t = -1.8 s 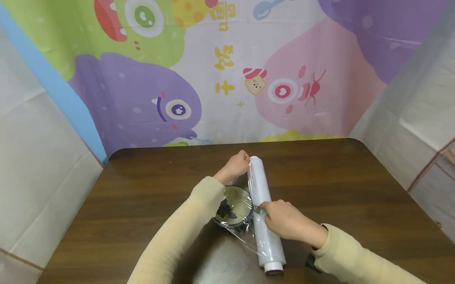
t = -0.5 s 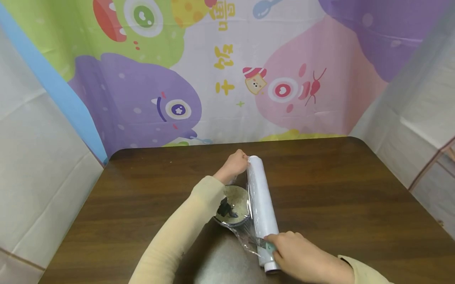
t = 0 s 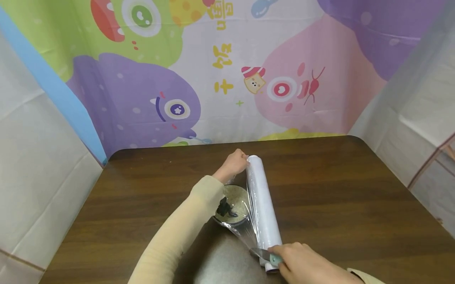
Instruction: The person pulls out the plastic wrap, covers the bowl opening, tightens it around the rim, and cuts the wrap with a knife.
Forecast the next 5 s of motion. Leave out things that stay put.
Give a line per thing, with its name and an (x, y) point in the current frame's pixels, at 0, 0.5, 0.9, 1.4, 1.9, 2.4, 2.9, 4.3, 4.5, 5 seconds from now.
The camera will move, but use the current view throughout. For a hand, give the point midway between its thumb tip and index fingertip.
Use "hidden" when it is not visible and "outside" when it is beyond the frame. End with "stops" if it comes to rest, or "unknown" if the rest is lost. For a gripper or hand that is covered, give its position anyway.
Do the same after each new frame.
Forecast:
folding knife with mint green handle: (272, 257) (282, 277) (285, 256) (297, 190) (295, 185) (296, 192) (296, 193) (299, 188) stops
ceramic bowl with blue rim: (232, 206) (232, 206) (232, 206) (232, 206) (232, 206) (232, 206) (234, 209) (212, 206) stops
clear sheet of plastic wrap: (240, 208) (242, 210) (242, 209) (241, 209) (241, 209) (241, 209) (241, 209) (219, 205) stops
left hand: (243, 160) (243, 160) (246, 158) (234, 158) (222, 174) (217, 184) (220, 189) (200, 193) (198, 194) (213, 181)
right hand: (271, 255) (276, 272) (277, 249) (292, 183) (289, 185) (291, 192) (293, 192) (270, 188) (262, 186) (229, 189)

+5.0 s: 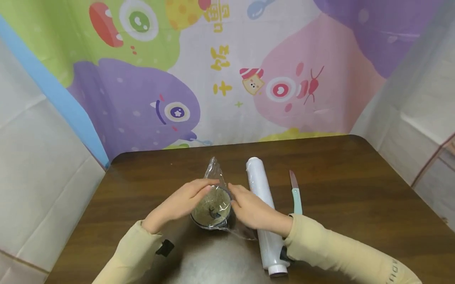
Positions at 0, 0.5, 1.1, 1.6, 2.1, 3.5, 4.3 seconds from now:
ceramic bowl with blue rim: (211, 207) (210, 208) (211, 208) (213, 212) (213, 215) stops
clear sheet of plastic wrap: (216, 204) (214, 205) (213, 206) (215, 210) (214, 213) stops
left hand: (213, 182) (218, 186) (214, 178) (206, 185) (199, 194) (210, 186) (198, 197)
right hand: (228, 190) (220, 213) (221, 206) (222, 219) (228, 215) (229, 223) (226, 213)

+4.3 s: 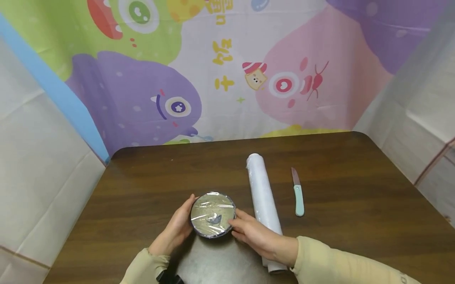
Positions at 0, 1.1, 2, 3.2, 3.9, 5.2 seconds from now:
folding knife with mint green handle: (298, 190) (298, 190) (298, 191) (270, 172) (261, 175) (257, 169)
left hand: (199, 194) (220, 173) (247, 176) (254, 162) (246, 169) (243, 168)
right hand: (228, 210) (286, 185) (295, 183) (266, 171) (256, 172) (255, 166)

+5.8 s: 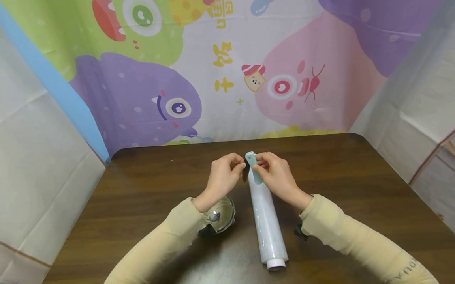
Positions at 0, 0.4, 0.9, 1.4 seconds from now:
folding knife with mint green handle: (254, 166) (251, 166) (256, 167) (284, 175)
left hand: (241, 163) (242, 163) (242, 166) (232, 167)
right hand: (250, 162) (248, 161) (253, 161) (279, 165)

